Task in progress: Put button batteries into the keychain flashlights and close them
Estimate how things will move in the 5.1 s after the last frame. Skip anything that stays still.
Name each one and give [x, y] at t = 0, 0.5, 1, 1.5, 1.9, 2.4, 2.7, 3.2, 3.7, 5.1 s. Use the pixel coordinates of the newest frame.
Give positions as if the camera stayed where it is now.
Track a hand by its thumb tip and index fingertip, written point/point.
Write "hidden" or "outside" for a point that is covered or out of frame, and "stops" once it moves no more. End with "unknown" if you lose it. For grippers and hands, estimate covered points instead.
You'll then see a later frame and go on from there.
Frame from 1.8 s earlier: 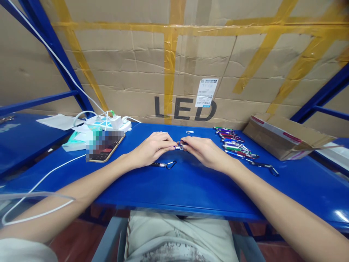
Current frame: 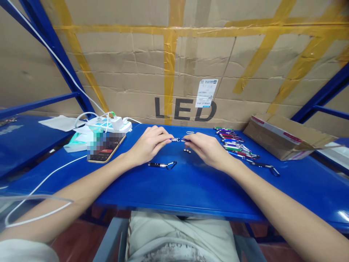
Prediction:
blue keychain flashlight: [176, 140] [175, 139] [176, 141] [175, 142] [172, 143] [173, 145] [172, 146] [166, 150] [165, 158] [163, 160]
left hand: [170, 141]/[174, 140] [170, 140]/[174, 140] [171, 142]/[175, 141] [172, 143]/[175, 141] [173, 145]/[173, 142] [173, 147]/[174, 144] [171, 147]/[173, 145] [166, 151]/[167, 150] [161, 158]/[162, 158] [160, 167]/[161, 159]
right hand: [187, 144]/[182, 142] [185, 142]/[184, 147] [183, 145]/[181, 144] [184, 144]/[181, 145] [184, 146]/[179, 142] [179, 148]/[180, 148] [180, 148]/[180, 147] [181, 150]/[178, 151] [176, 155]/[176, 158] [173, 166]/[171, 165]

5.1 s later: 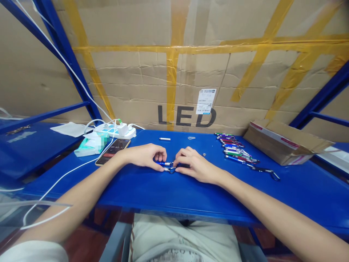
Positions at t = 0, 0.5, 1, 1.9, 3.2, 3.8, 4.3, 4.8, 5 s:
left hand: [164, 170]/[164, 163] [165, 170]/[164, 164] [164, 171]/[164, 164] [167, 168]/[163, 165] [169, 174]/[170, 164] [167, 145]/[169, 141] [163, 143]/[165, 138] [165, 143]/[165, 142] [168, 142]/[167, 142]
right hand: [176, 170]/[174, 169] [178, 169]/[178, 168] [177, 168]/[175, 165] [177, 166]/[179, 167] [203, 140]/[202, 141] [196, 147]/[195, 150] [191, 154]/[192, 155] [192, 156]/[193, 157] [194, 156]/[194, 157]

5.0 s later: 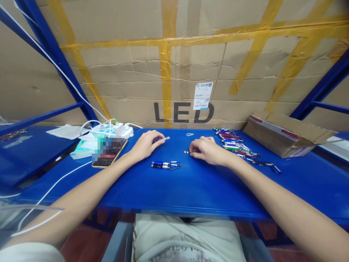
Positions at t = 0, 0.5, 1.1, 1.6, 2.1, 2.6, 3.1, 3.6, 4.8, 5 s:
silver flashlight body: [165, 139] [168, 141] [171, 142] [175, 143] [175, 146] [176, 146] [175, 145] [175, 145] [167, 147] [164, 144]
button battery: hidden [190, 154] [187, 147] [183, 144] [180, 146] [180, 147] [179, 145] [179, 146] [174, 154] [174, 154]
left hand: [166, 140]/[165, 140] [168, 141]/[169, 140] [170, 143]/[172, 143] [175, 145]/[176, 144] [177, 148]/[179, 147] [178, 148]/[180, 147] [176, 147]/[178, 145] [176, 147]/[178, 145] [168, 148]/[170, 148] [166, 144]/[166, 144]
right hand: [192, 153]/[192, 154] [191, 155]/[192, 156] [187, 147]/[189, 147] [182, 145]/[184, 144] [179, 146]/[182, 145] [179, 148]/[182, 146] [182, 148]/[181, 145] [184, 146]/[183, 145] [178, 154]/[176, 153] [176, 153]/[173, 153]

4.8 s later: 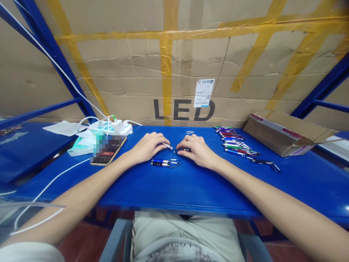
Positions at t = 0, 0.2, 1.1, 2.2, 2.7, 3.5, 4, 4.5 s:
silver flashlight body: [167, 145] [164, 142] [166, 138] [170, 140] [170, 138] [174, 142] stops
button battery: [174, 152] [174, 151] [184, 142] [185, 141] [184, 141] [180, 142] [180, 142] hidden
left hand: [168, 145]/[170, 146] [165, 142]/[166, 142] [166, 137]/[166, 140] [170, 140]/[171, 140] [170, 139]/[169, 141] [173, 143]/[173, 142] stops
right hand: [178, 151]/[176, 150] [176, 151]/[172, 150] [184, 141]/[187, 145] [185, 141]/[187, 142] [183, 142]/[185, 142] [181, 144]/[182, 144] [180, 145]/[180, 144] [180, 145]/[178, 145]

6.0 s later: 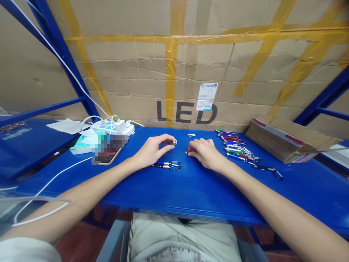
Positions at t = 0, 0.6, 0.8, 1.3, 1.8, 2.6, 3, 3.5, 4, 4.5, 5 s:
silver flashlight body: [174, 141] [174, 142] [175, 144] [177, 145] [177, 147] stops
button battery: [189, 152] [187, 146] [187, 142] [184, 145] [181, 148] [181, 148] [181, 148] hidden hidden hidden hidden
right hand: [190, 152]/[190, 153] [189, 148]/[188, 148] [189, 145]/[187, 146] [185, 146]/[186, 146] [183, 150]/[183, 149] [182, 150]/[182, 149] [184, 147]/[183, 148] [181, 151]/[183, 150] [180, 152]/[181, 151] [184, 146]/[184, 146] [187, 150]/[186, 153]

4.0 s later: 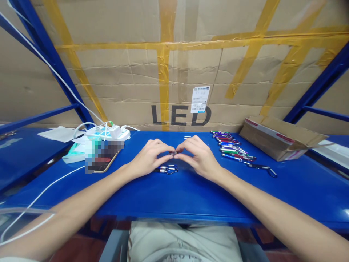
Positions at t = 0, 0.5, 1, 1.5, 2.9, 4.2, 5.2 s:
silver flashlight end cap: hidden hidden hidden hidden hidden [197, 152] [181, 150]
right hand: [175, 156]/[177, 154] [180, 149]/[179, 149] [184, 153]/[182, 156] [183, 149]/[184, 151] [174, 156]/[176, 154] [198, 151]/[199, 151] [184, 152]/[185, 152]

